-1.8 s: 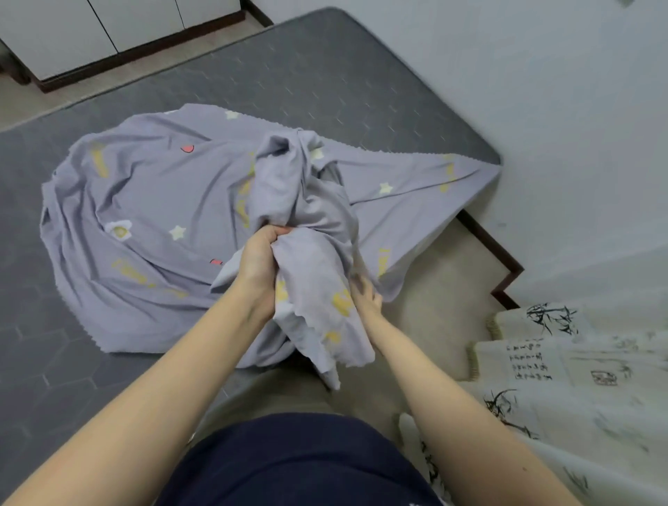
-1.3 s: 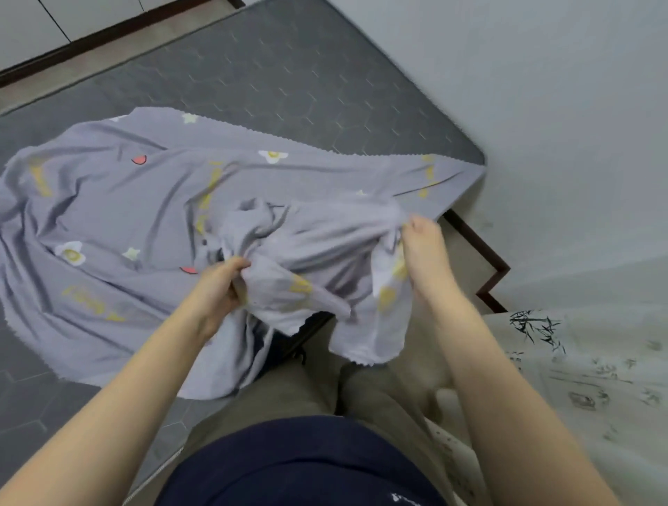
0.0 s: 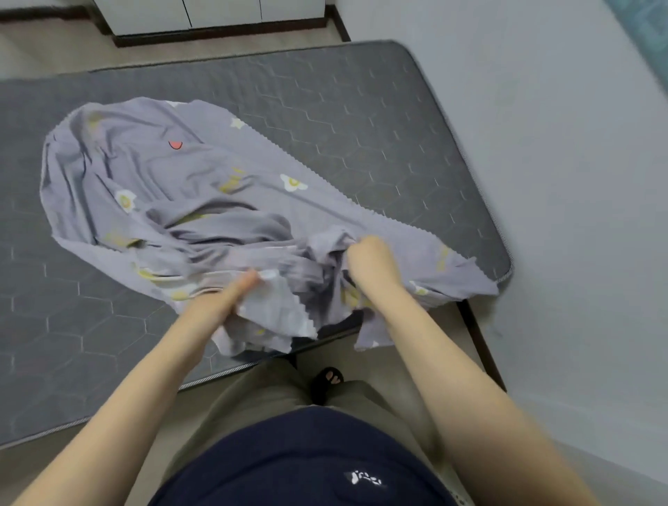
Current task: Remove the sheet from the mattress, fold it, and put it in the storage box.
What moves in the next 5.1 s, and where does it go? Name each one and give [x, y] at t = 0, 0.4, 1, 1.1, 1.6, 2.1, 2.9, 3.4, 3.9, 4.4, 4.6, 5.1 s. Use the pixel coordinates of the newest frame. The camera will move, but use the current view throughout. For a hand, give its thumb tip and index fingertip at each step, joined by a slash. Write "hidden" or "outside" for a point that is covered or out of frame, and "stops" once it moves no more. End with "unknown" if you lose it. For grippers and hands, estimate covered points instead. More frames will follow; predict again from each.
lavender patterned bed sheet: [235, 224] [179, 194] [192, 270] [193, 281] [211, 250] [204, 255] [221, 268] [260, 325] [205, 274] [200, 318] [173, 384] outside
left hand: [265, 270]/[266, 288] [202, 234]/[215, 222] [139, 307]/[157, 307] [140, 314]/[153, 320] [217, 318]/[189, 332] [228, 328]/[233, 340] [233, 307]/[187, 328] [245, 346]/[248, 349] [193, 305]/[171, 324] [193, 335]/[208, 342] [172, 403]/[186, 405] outside

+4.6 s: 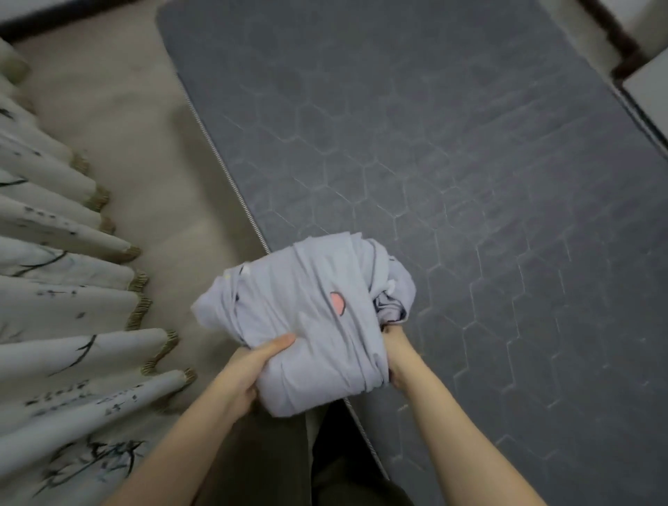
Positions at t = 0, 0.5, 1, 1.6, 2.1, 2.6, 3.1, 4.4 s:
lavender patterned bed sheet: [311, 318] outside outside outside outside outside outside outside
left hand: [296, 339]/[289, 339] outside outside outside outside outside outside outside
right hand: [367, 316]/[363, 310] [18, 203]/[98, 184] outside outside outside outside outside outside

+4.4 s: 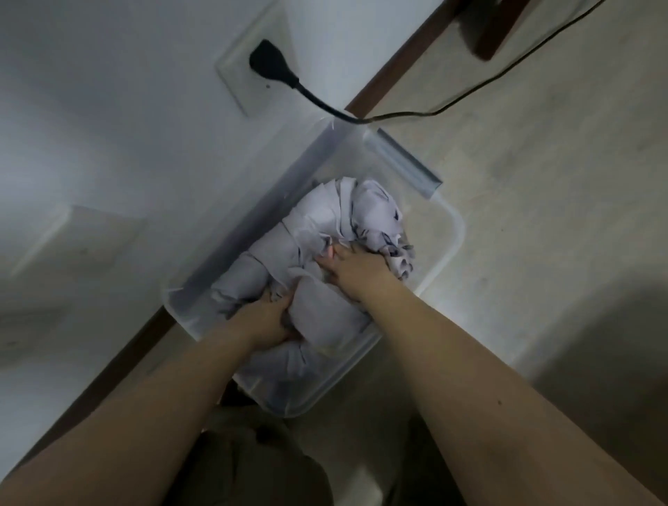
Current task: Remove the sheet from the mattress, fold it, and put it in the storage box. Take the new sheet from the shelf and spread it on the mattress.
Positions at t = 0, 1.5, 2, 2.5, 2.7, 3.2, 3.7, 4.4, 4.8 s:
lavender patterned bed sheet: [308, 266] [351, 266] stops

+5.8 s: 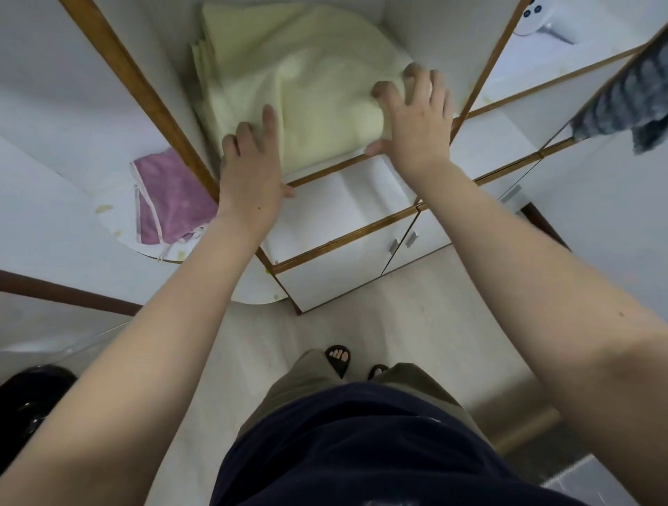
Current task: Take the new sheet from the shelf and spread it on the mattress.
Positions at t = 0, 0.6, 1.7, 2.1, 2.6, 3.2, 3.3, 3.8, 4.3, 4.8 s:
pale yellow bed sheet: [297, 89] [385, 172] outside outside outside outside outside outside outside outside
left hand: [296, 190]/[262, 111] [338, 253]/[344, 238] outside outside outside outside outside outside outside outside
right hand: [368, 149]/[381, 92] [423, 275]/[448, 242] outside outside outside outside outside outside outside outside

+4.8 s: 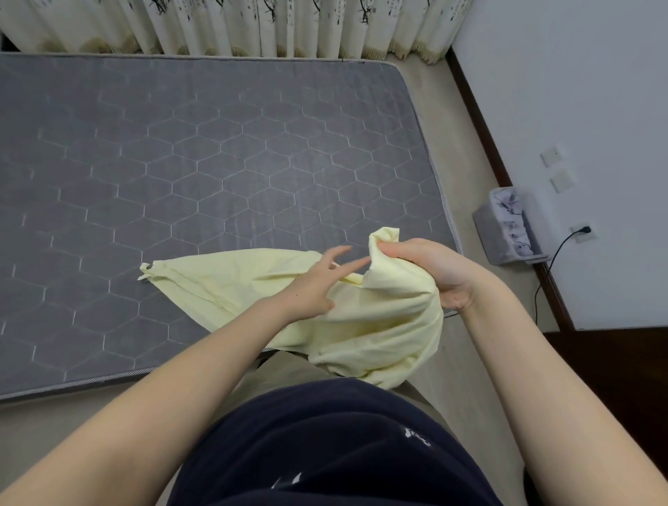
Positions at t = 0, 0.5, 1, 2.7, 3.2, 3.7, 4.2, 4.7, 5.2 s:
pale yellow bed sheet: [339, 308] [340, 300] [296, 270] hidden [308, 211] [301, 249] [299, 247] [295, 245] [293, 249]
left hand: [329, 305]/[368, 267] [339, 253]/[314, 254] [284, 187]/[256, 197] unknown
right hand: [372, 249]/[369, 270] [407, 274]/[398, 249] [366, 274]/[361, 265] unknown

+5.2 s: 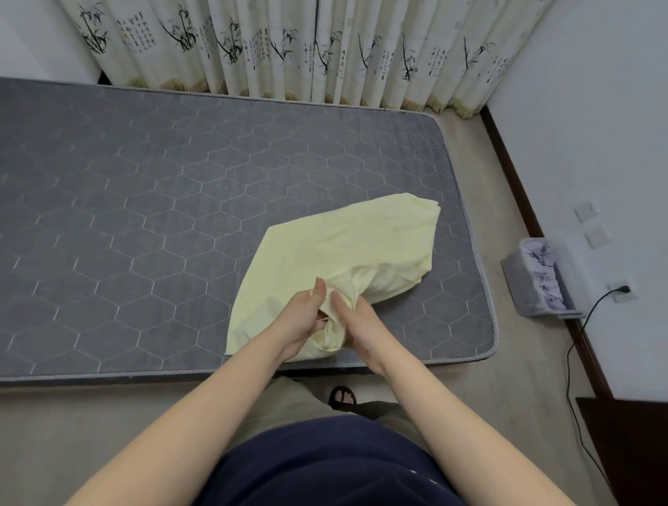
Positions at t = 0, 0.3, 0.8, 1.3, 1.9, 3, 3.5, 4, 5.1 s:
pale yellow bed sheet: [334, 266] [331, 267] [337, 274] [309, 305] [317, 269] [326, 276] [309, 300] [254, 271] [222, 321]
left hand: [323, 279]/[344, 298] [314, 275]/[336, 292] [254, 274]/[271, 279] [83, 324]/[94, 334] [240, 221]/[269, 233] [268, 304]/[275, 298] [131, 340]/[126, 329] [28, 249]/[18, 256] [88, 321]/[96, 291]
right hand: [328, 290]/[323, 293] [343, 290]/[346, 314] [376, 286]/[368, 284] [414, 339]/[425, 345] [349, 239]/[363, 215] [369, 282]/[357, 277] [410, 289]/[421, 291] [423, 268]/[427, 270] [301, 313]/[307, 301]

